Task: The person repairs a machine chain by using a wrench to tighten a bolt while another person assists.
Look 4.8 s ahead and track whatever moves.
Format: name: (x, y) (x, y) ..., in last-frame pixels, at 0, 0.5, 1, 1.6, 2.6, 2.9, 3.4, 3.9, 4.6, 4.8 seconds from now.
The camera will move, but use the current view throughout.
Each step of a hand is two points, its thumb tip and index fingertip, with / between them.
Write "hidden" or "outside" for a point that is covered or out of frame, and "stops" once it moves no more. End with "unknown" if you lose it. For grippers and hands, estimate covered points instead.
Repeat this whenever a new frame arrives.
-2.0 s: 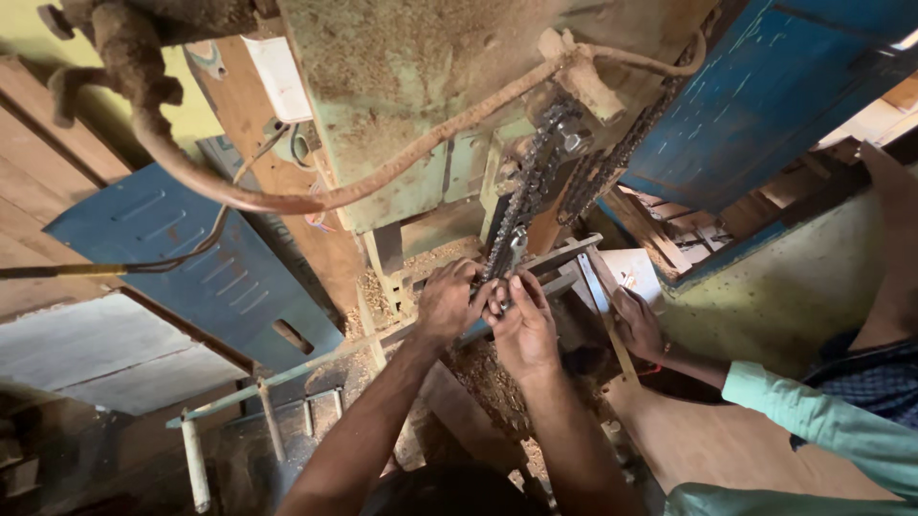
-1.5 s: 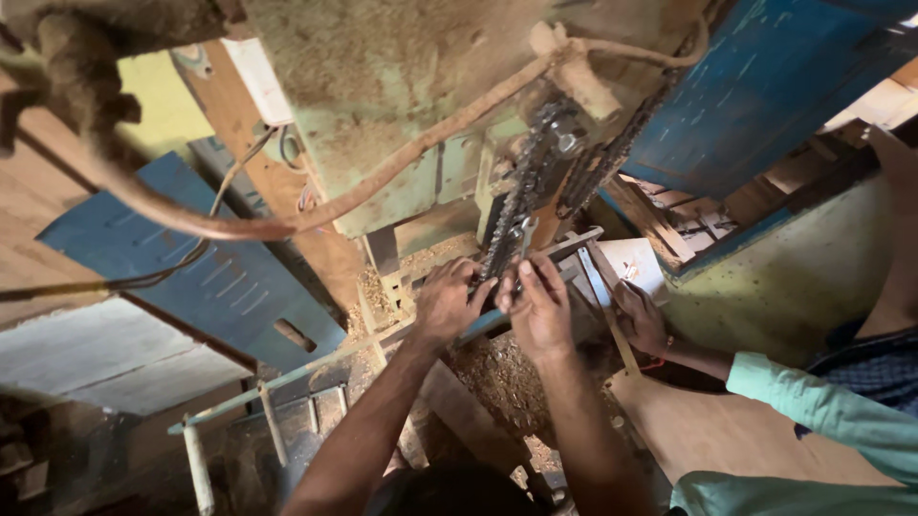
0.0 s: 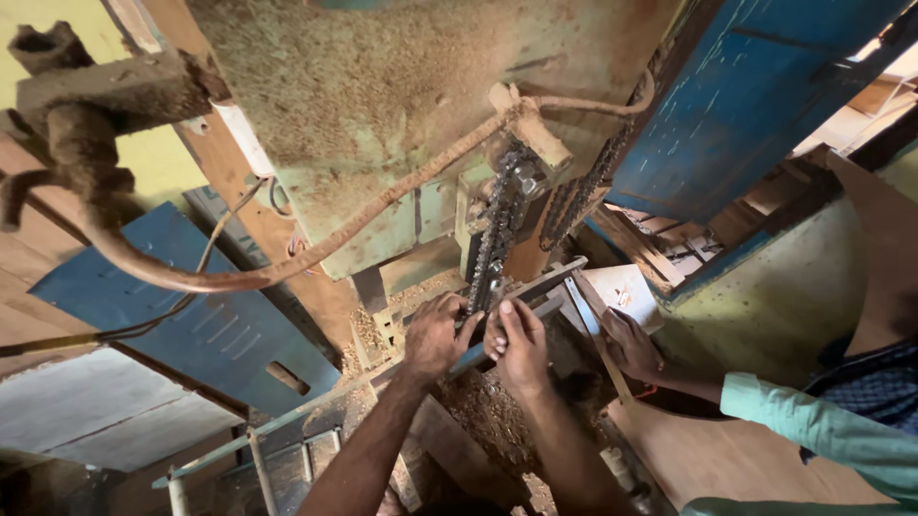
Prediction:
dark metal cutting chain on its guide bar: (496, 229) (494, 232) (493, 229) (492, 234) (501, 219) (517, 219) (498, 247) (500, 246) (485, 246) (485, 245)
left hand: (480, 318)/(466, 308) (480, 320)/(468, 313) (476, 319)/(466, 311) (478, 318)/(463, 310) (484, 287)/(485, 290) (492, 287)/(482, 287) (482, 327)/(461, 295) (477, 345)/(454, 312) (413, 427)/(401, 399) (419, 428)/(408, 402)
right hand: (508, 304)/(496, 314) (507, 298)/(495, 310) (500, 283)/(488, 298) (498, 280)/(506, 311) (498, 284)/(505, 318) (510, 286)/(516, 300) (530, 356)/(538, 361) (531, 282)/(533, 259) (506, 227)/(513, 223) (513, 222)/(509, 212)

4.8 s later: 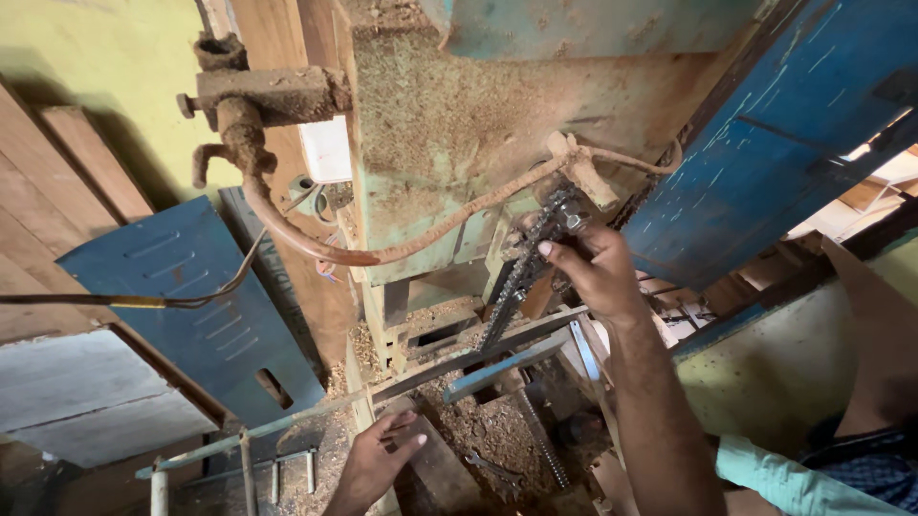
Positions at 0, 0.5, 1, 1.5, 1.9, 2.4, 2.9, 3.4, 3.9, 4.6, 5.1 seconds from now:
left hand: (422, 442)/(412, 416) (443, 438)/(435, 413) (443, 438)/(435, 415) (437, 440)/(426, 415) (435, 440)/(423, 418) (447, 441)/(438, 418) (434, 449)/(425, 425) (443, 454)/(433, 428) (445, 457)/(432, 428) (476, 383)/(456, 347) (499, 346)/(478, 327)
right hand: (547, 252)/(543, 242) (543, 254)/(549, 255) (541, 259)/(540, 251) (538, 254)/(542, 244) (649, 254)/(632, 260) (630, 295)/(624, 284) (540, 257)/(540, 235) (540, 255)/(545, 243) (546, 254)/(549, 242) (535, 250)/(538, 237) (539, 255)/(539, 241)

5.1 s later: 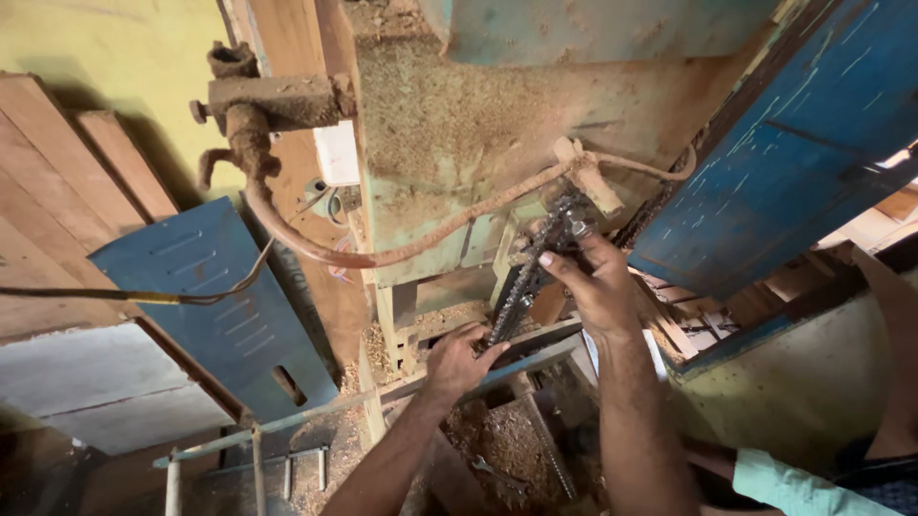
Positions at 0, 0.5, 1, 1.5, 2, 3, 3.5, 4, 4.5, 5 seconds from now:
left hand: (507, 351)/(487, 331) (504, 352)/(485, 334) (503, 351)/(484, 334) (505, 336)/(474, 311) (542, 251)/(516, 245) stops
right hand: (548, 261)/(548, 247) (558, 261)/(556, 263) (544, 270)/(562, 248) (542, 266)/(545, 255) (550, 266)/(548, 256) (544, 271)/(546, 257) (546, 268)/(549, 257) (549, 268)/(550, 255) (551, 268)/(546, 254) (540, 274)/(556, 269)

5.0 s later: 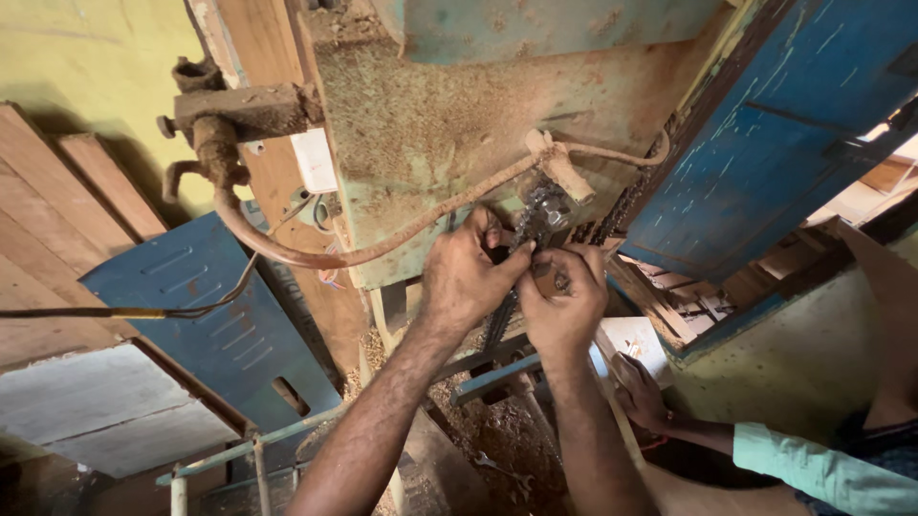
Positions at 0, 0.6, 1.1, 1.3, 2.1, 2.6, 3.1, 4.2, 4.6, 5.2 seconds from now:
left hand: (520, 247)/(500, 234) (520, 250)/(500, 237) (514, 248)/(500, 230) (517, 247)/(501, 230) (518, 247)/(497, 240) (533, 242)/(501, 215) (521, 245)/(499, 228) (498, 352)/(469, 332) (492, 349)/(473, 337) (490, 353)/(474, 341)
right hand: (524, 265)/(539, 258) (530, 266)/(551, 244) (527, 261)/(552, 226) (528, 259)/(552, 234) (527, 262)/(554, 238) (546, 288)/(560, 274) (585, 392)/(593, 381) (605, 458)/(608, 450) (588, 458)/(591, 450) (581, 450)/(584, 440)

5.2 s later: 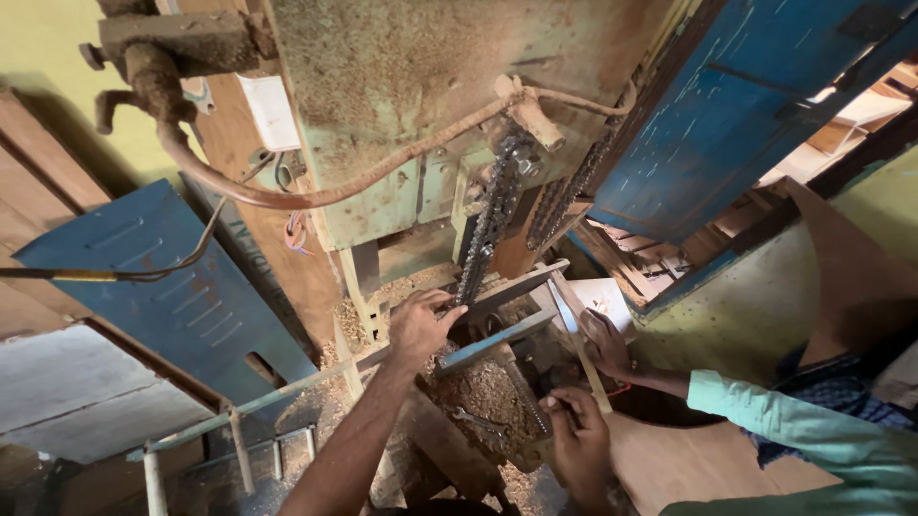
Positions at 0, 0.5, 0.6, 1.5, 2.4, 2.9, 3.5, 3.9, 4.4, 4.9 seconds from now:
left hand: (464, 315)/(448, 304) (464, 322)/(452, 306) (464, 314)/(449, 292) (463, 302)/(453, 290) (442, 330)/(432, 315) (468, 304)/(455, 296) (469, 278)/(462, 272) (462, 294)/(458, 287) (431, 334)/(427, 309) (434, 348)/(431, 322)
right hand: (552, 403)/(554, 394) (537, 412)/(538, 403) (537, 413)/(539, 406) (544, 415)/(546, 405) (554, 415)/(555, 405) (550, 423)/(551, 417) (536, 418)/(536, 404) (534, 418)/(536, 406) (533, 429)/(534, 414) (529, 336)/(523, 321)

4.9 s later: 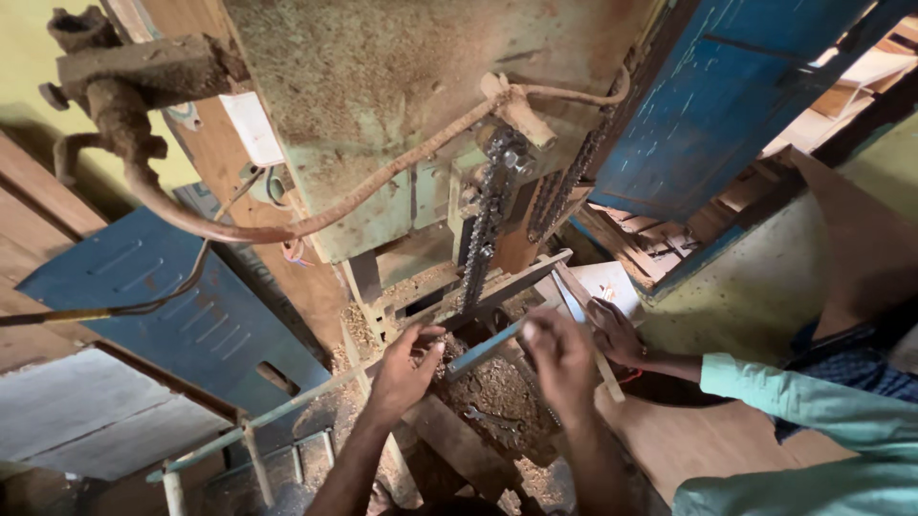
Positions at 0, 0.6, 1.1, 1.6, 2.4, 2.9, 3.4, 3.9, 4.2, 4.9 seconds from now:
left hand: (438, 349)/(434, 324) (414, 346)/(395, 317) (483, 290)/(460, 271) (479, 293)/(459, 273) (481, 293)/(462, 274) (481, 294)/(464, 275) (480, 294)/(464, 276) (471, 301)/(455, 280) (447, 320)/(435, 301) (384, 365)/(377, 336)
right hand: (533, 330)/(526, 315) (520, 229)/(525, 202) (502, 215)/(504, 200) (498, 219)/(499, 204) (527, 202)/(533, 188) (508, 210)/(506, 203) (503, 212)/(509, 214) (491, 211)/(487, 206) (504, 212)/(497, 197) (559, 271)/(540, 269)

